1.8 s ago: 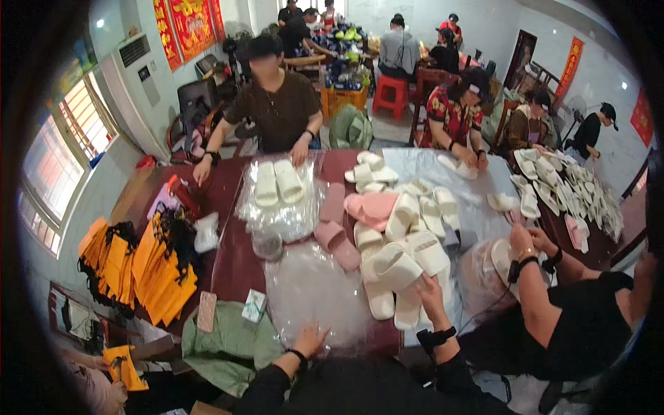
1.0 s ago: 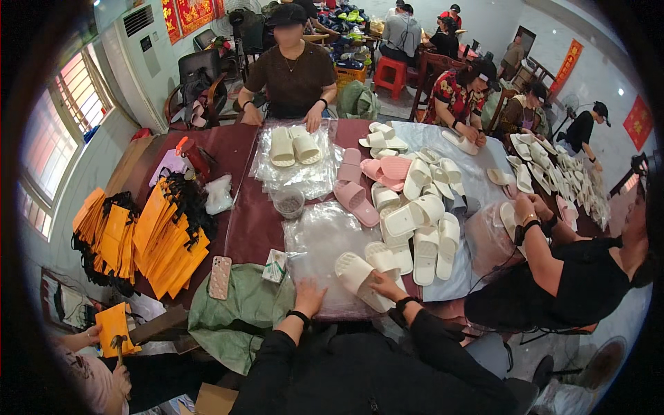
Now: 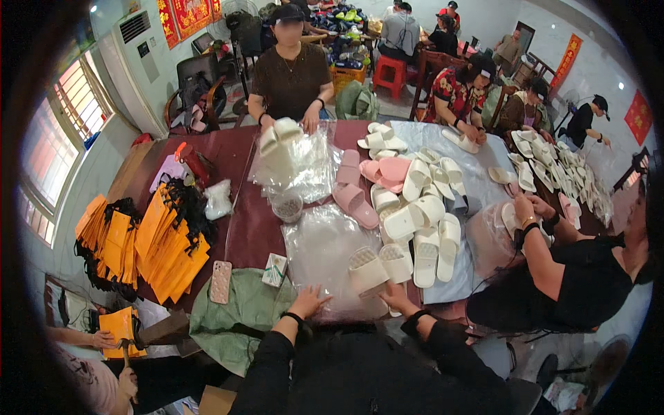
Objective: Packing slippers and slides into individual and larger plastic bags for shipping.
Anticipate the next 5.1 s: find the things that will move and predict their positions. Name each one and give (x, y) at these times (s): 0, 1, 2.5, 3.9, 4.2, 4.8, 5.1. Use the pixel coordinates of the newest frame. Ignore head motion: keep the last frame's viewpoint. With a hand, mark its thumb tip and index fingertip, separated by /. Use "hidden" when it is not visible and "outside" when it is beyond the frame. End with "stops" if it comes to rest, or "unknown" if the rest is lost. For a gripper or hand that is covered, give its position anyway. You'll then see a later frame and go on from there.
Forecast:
pair of white slides: (380, 269) (389, 312) (353, 273) (382, 330) (354, 327) (277, 374) (218, 366)
clear plastic bag: (327, 259) (333, 263) (347, 271) (368, 315) (347, 302) (303, 354) (245, 355)
left hand: (321, 304)/(333, 294) (330, 290)/(326, 290) (358, 309)/(369, 295) (364, 290)/(373, 290) (313, 315)/(323, 310) (249, 339)/(236, 318) (225, 359)/(221, 345)
right hand: (378, 293)/(384, 279) (396, 316)/(392, 313) (346, 293)/(349, 290) (398, 369)/(394, 348) (378, 346)/(376, 344) (301, 357)/(298, 358) (251, 351)/(249, 345)

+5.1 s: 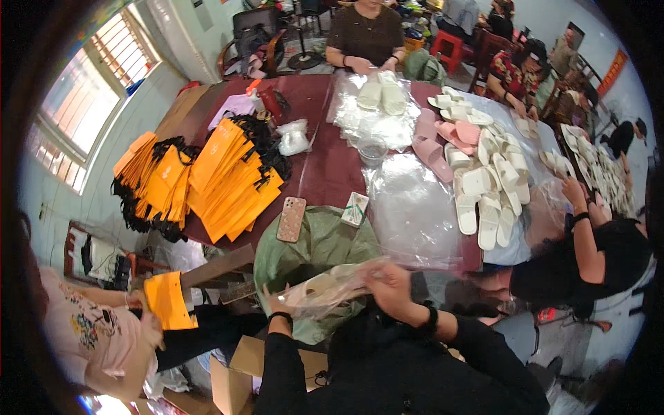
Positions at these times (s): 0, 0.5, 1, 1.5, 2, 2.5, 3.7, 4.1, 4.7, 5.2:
pair of white slides: (483, 182) (483, 182) (483, 182) (517, 195) (515, 189) (508, 204) (480, 277) (467, 295) (479, 250) (489, 240)
clear plastic bag: (413, 211) (413, 211) (413, 211) (413, 211) (413, 211) (413, 211) (439, 209) (452, 213) (469, 216) (488, 213)
green woven sack: (314, 268) (330, 260) (359, 235) stops
left hand: (291, 292)/(291, 278) (299, 297)/(297, 292) (391, 243)/(394, 223) (426, 255)/(431, 241) (423, 260)/(431, 243) (416, 258)/(417, 248) (450, 225)/(451, 223) (466, 235)/(467, 231) (465, 229)/(470, 214) (479, 225)/(491, 211)
right hand: (370, 273)/(369, 266) (352, 265)/(352, 255) (481, 221)/(482, 219) (524, 200)/(527, 198) (525, 189)/(529, 189) (527, 201)/(527, 198) (499, 275)/(498, 270) (488, 286)/(486, 283) (473, 253)/(477, 249) (475, 253)/(483, 247)

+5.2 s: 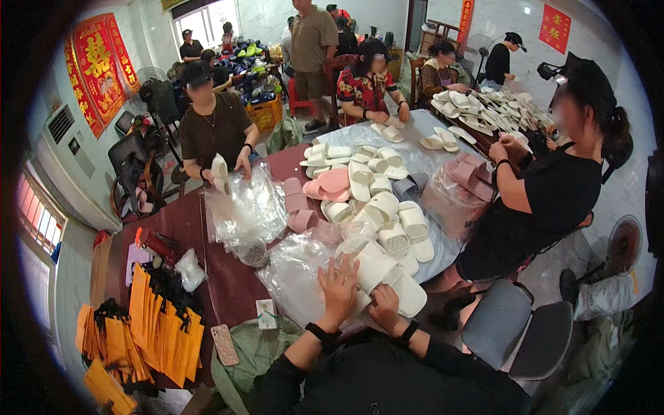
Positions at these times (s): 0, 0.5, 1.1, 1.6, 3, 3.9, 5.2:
pair of white slides: (382, 276) (384, 267) (370, 255) (350, 275) (330, 292) (330, 272) (345, 317)
clear plastic bag: (358, 261) (366, 255) (358, 246) (340, 262) (319, 283) (325, 279) (347, 316)
left hand: (355, 281)/(356, 263) (361, 284)/(368, 267) (345, 279)/(342, 262) (329, 281)/(320, 267) (294, 296)/(296, 302) (288, 308)/(285, 314) (378, 319)/(379, 322)
right hand: (372, 303)/(373, 294) (378, 286)/(381, 281) (379, 267)/(384, 263) (361, 270)/(367, 269) (362, 266)/(365, 270) (376, 268)/(376, 277) (397, 308)/(383, 273)

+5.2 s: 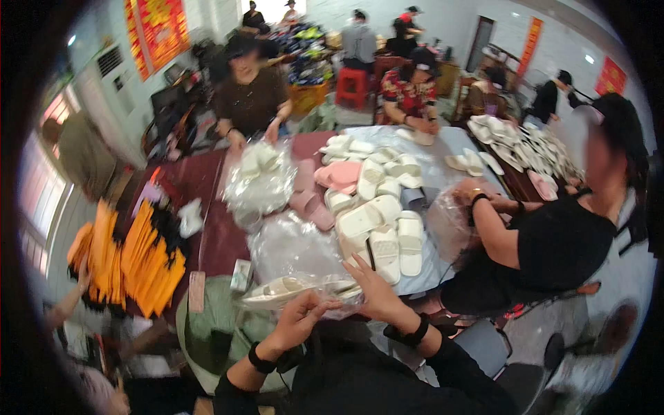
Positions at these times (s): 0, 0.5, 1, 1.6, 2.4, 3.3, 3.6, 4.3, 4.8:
pair of white slides: (296, 293) (290, 335) (210, 326) (216, 349) hidden hidden hidden hidden hidden
clear plastic bag: (303, 295) (293, 336) (214, 327) (218, 349) hidden hidden hidden hidden hidden
green woven sack: (223, 332) (223, 332) (232, 345) (220, 332) (225, 332) (222, 320) stops
left hand: (323, 305)/(324, 309) (304, 330)/(308, 327) (233, 383)/(222, 367) (194, 372)/(192, 372) (231, 336)/(233, 327) (258, 315)/(262, 307) (282, 295)/(285, 287) (304, 241)/(304, 226) (311, 295)/(315, 289)
right hand: (353, 306)/(347, 265) (344, 330)/(336, 312) (260, 326)/(259, 313) (226, 346)/(215, 340) outside outside (413, 349)/(350, 345) (484, 209)/(455, 197) (351, 222)/(353, 205)

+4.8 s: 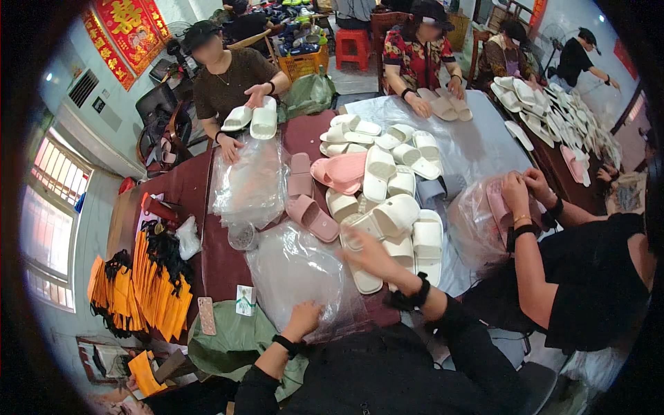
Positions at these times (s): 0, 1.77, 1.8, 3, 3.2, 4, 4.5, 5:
pair of white slides: (382, 221) (336, 298) (337, 298) (331, 288) (331, 283) (334, 297) stops
left hand: (318, 313)/(323, 305) (309, 335)/(320, 320) (309, 333)/(320, 318) (314, 337)/(322, 319) (314, 334)/(321, 317) (265, 362)/(267, 357) (266, 375)/(269, 372) (261, 368)/(265, 365)
right hand: (346, 257)/(348, 232) (336, 283)/(336, 276) (336, 282)/(336, 274) (328, 290)/(334, 286) (330, 287)/(335, 281) (330, 301)/(336, 297) stops

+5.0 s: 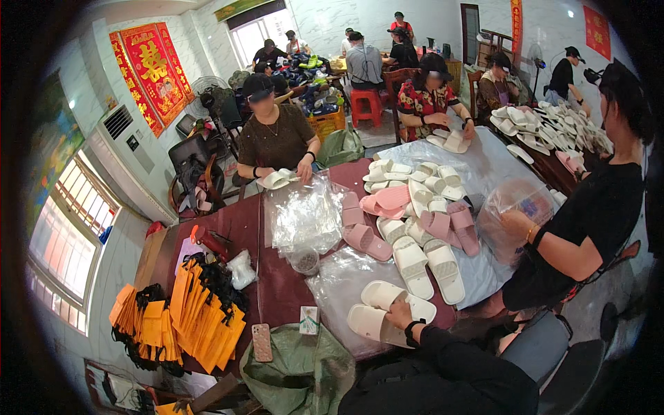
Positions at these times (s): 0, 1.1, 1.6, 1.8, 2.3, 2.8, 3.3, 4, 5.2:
pair of white slides: (389, 313) (391, 306) (400, 312) (398, 313) (408, 321) (416, 337) (425, 353) (410, 345) (402, 338)
clear plastic bag: (351, 290) (351, 290) (351, 290) (351, 290) (351, 290) (357, 299) stops
left hand: (319, 394)/(322, 393) (372, 344)/(371, 331) (369, 351)/(369, 337) (367, 348)/(370, 337) (364, 343)/(368, 336) (365, 329)/(367, 324) (379, 332)/(364, 317) (378, 327)/(367, 320) (365, 313)/(365, 305)
right hand: (386, 315)/(390, 312) (392, 309)/(393, 305) (403, 315)/(401, 308) (397, 314)/(400, 313) (411, 315)/(411, 309) (430, 332)/(426, 327) (431, 345)/(424, 344) (416, 337)/(411, 335) (405, 337)/(402, 328)

